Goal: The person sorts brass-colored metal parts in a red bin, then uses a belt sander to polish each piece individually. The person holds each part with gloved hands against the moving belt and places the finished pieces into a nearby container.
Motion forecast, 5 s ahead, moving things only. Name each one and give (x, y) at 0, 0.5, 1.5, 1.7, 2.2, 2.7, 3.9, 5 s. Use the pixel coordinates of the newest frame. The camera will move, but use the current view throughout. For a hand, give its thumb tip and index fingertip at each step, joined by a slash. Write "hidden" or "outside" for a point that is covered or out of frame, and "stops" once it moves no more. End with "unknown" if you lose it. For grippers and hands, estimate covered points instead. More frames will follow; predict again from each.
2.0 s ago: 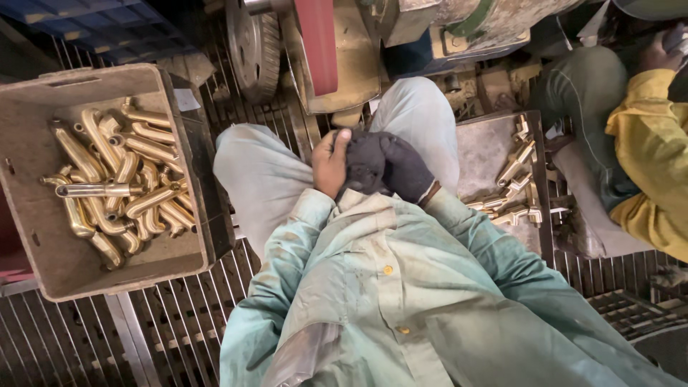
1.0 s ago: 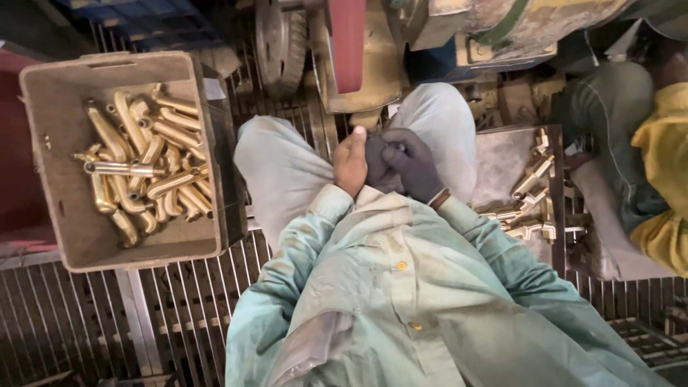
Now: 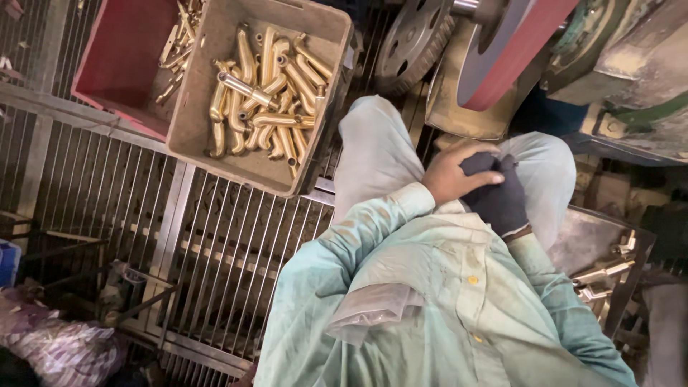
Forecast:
dark folded cloth pad: (479, 167) (386, 135) (306, 117) (270, 99) (424, 163) (450, 156) (457, 149) (453, 150)
brass lever-shaped part: hidden hidden hidden (286, 115) (446, 145) (486, 154) (488, 136) (481, 138)
left hand: (497, 180)/(497, 153) (394, 138)/(397, 118) (320, 126)/(315, 112) (294, 96)/(284, 84) (434, 128)/(437, 123) (458, 127)/(465, 134) (461, 120)/(472, 129) (453, 120)/(468, 126)
right hand: (460, 184)/(462, 167) (483, 159)/(466, 160) (475, 165)/(465, 164) (471, 163)/(461, 163) (452, 177)/(463, 150) (490, 178)/(492, 176) (501, 140)/(498, 151) (487, 130)/(486, 133)

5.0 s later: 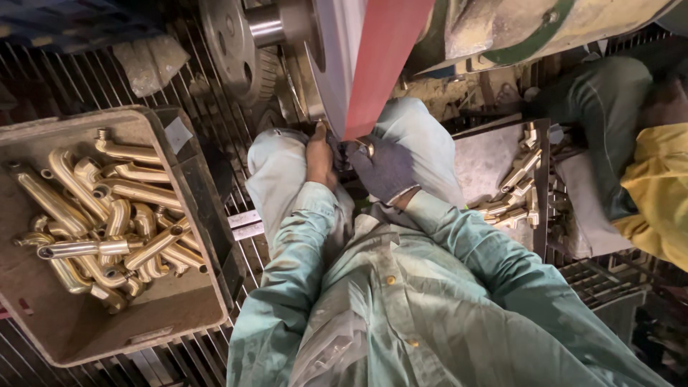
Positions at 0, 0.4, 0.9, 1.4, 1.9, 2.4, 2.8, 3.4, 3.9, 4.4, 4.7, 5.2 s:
dark folded cloth pad: (337, 154) (337, 150) (324, 181) (330, 198) (321, 175) (336, 152) (337, 148) (337, 151) (338, 148) (318, 164) (319, 203) (346, 222)
brass lever-shaped part: (354, 141) (352, 138) (355, 176) (358, 190) (363, 177) (362, 145) (360, 136) (353, 140) (354, 137) (358, 157) (365, 187) (406, 171)
left hand: (321, 124)/(339, 122) (319, 122)/(336, 121) (308, 151)/(330, 147) (316, 164)/(338, 153) (318, 141)/(332, 140) (328, 127)/(342, 128) (321, 121)/(337, 122) (317, 127)/(334, 126) (319, 120)/(335, 122) (303, 132)/(320, 134) (298, 174)/(317, 161) (359, 214)/(360, 190)
right hand: (352, 149)/(354, 145) (355, 153)/(364, 152) (371, 214)/(376, 195) (402, 229)/(385, 234) (379, 217)/(385, 202) (371, 168)/(378, 164) (363, 151)/(370, 145) (354, 148)/(356, 138) (359, 149)/(366, 142) (382, 187)/(381, 173) (394, 208)/(388, 189) (416, 187)/(391, 164)

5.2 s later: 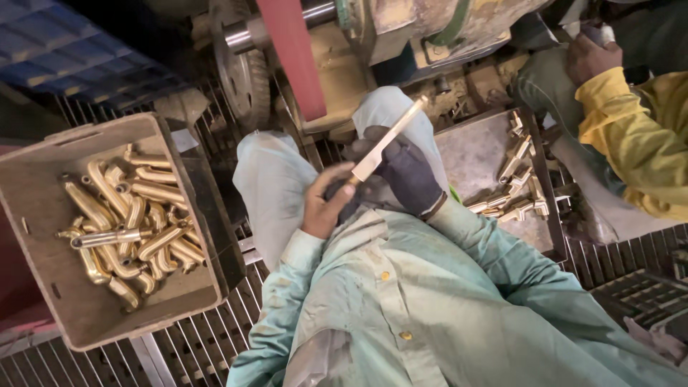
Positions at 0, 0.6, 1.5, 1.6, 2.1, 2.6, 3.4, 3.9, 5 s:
dark folded cloth pad: (341, 197) (284, 190) (313, 158) (317, 156) (329, 148) (336, 146) (334, 153) (329, 151) (312, 166)
brass lever-shaped part: (387, 140) (367, 168) (347, 160) (351, 161) (351, 142) (350, 133) (352, 139) (348, 140) (350, 159)
left hand: (351, 187)/(351, 166) (298, 190)/(285, 171) (311, 131)/(319, 131) (313, 129)/(322, 130) (318, 128)/(328, 124) (324, 125)/(333, 127) (320, 135)/(329, 129) (318, 128)/(324, 124) (309, 147)/(317, 132)
right hand: (393, 147)/(372, 135) (374, 162)/(358, 174) (367, 199)/(356, 162) (363, 202)/(358, 156) (352, 163)/(354, 145) (344, 143)/(353, 131) (335, 135)/(336, 127) (344, 148)/(350, 137) (386, 156)/(367, 180)

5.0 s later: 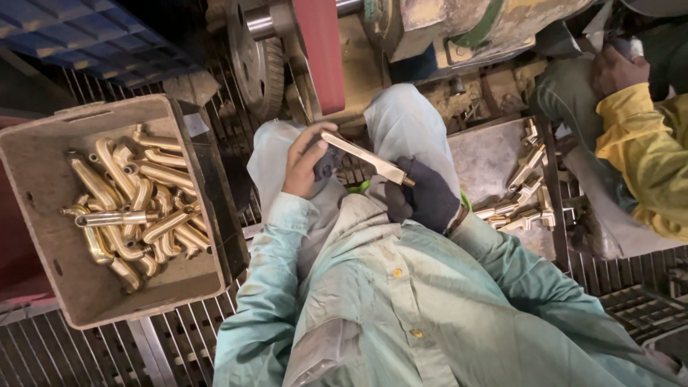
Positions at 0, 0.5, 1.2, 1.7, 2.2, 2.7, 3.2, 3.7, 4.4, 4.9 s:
dark folded cloth pad: (326, 162) (337, 151) (339, 142) (337, 145) (340, 139) (326, 168) (321, 164) (280, 189) (276, 196) (278, 184)
brass lever-shaped part: (365, 158) (362, 144) (358, 134) (357, 136) (357, 128) (350, 162) (359, 158) (445, 132) (464, 147) (464, 147)
left hand: (324, 143)/(333, 128) (332, 125)/(344, 122) (330, 122)/(339, 126) (324, 125)/(331, 123) (328, 118)/(337, 123) (316, 143)/(320, 130) (323, 149)/(320, 131) (294, 189)/(288, 170) (289, 197)/(285, 176) (290, 186)/(282, 164)
right hand: (403, 157)/(381, 179) (365, 167)/(373, 157) (344, 133)/(355, 127) (338, 127)/(343, 121) (343, 128)/(352, 117) (373, 198)/(364, 169) (377, 191)/(372, 168) (454, 163)/(448, 164) (444, 187)/(454, 181) (434, 184)/(437, 179)

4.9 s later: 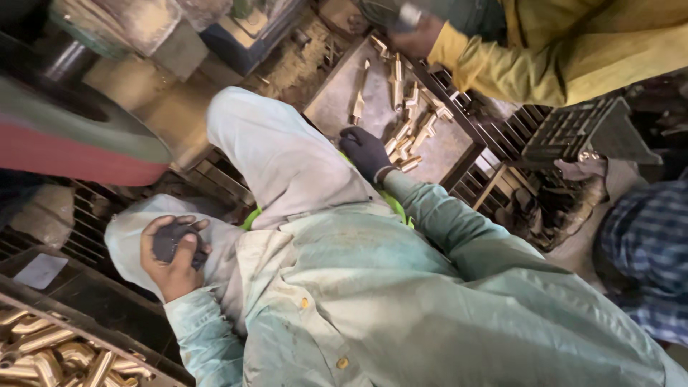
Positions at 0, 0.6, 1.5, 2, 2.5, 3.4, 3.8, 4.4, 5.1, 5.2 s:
dark folded cloth pad: (177, 243) (168, 241) (105, 269) (64, 364) (55, 374) (117, 325) (173, 251) (206, 173) (215, 149) (215, 149)
brass lever-shaped part: outside outside outside outside outside (108, 338) (190, 252) (206, 169) (196, 138) (195, 137)
left hand: (192, 237)/(169, 221) (183, 229)/(162, 222) (110, 255)/(92, 257) (69, 341)/(52, 351) (56, 348)/(29, 379) (144, 322)/(121, 299) (171, 237)/(181, 216) (177, 151)/(194, 143) (191, 138)/(205, 130) (192, 137)/(205, 131)
right hand: (343, 142)/(345, 134) (342, 144)/(343, 132) (325, 112)/(323, 97) (242, 162)/(237, 155) (250, 153)/(247, 144) (212, 200)/(176, 170) (241, 215)/(229, 201) (238, 178)/(236, 166) (205, 143)/(216, 133) (202, 142)/(212, 131)

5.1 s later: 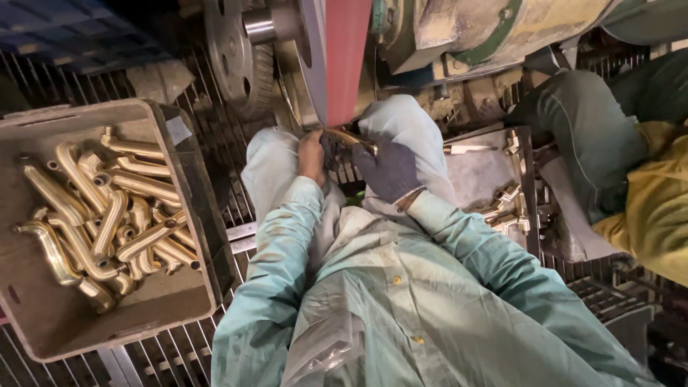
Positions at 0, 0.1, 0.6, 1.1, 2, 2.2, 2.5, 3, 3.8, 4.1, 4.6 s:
dark folded cloth pad: (331, 149) (330, 149) (327, 153) (330, 149) (317, 189) (316, 192) (312, 175) (330, 153) (331, 154) (332, 154) (314, 160)
brass lever-shaped part: (350, 139) (349, 138) (346, 138) (347, 135) (354, 183) (357, 186) (357, 176) (356, 146) (350, 138) (350, 139) (350, 148)
left hand: (320, 131)/(334, 131) (319, 130)/(332, 131) (315, 133)/(329, 138) (316, 129)/(331, 131) (307, 161)/(318, 151) (311, 164)/(321, 153) (315, 144)/(325, 145) (319, 130)/(332, 133) (315, 133)/(329, 131) (316, 130)/(330, 128) (303, 132)/(317, 130)
right hand: (356, 147)/(364, 143) (355, 145)/(362, 140) (348, 140)/(352, 140) (350, 141)/(357, 136) (379, 203)/(377, 180) (390, 192)/(373, 189) (376, 207)/(370, 192) (361, 156)/(369, 161) (348, 140)/(346, 141) (349, 143)/(353, 141) (370, 169)/(370, 170)

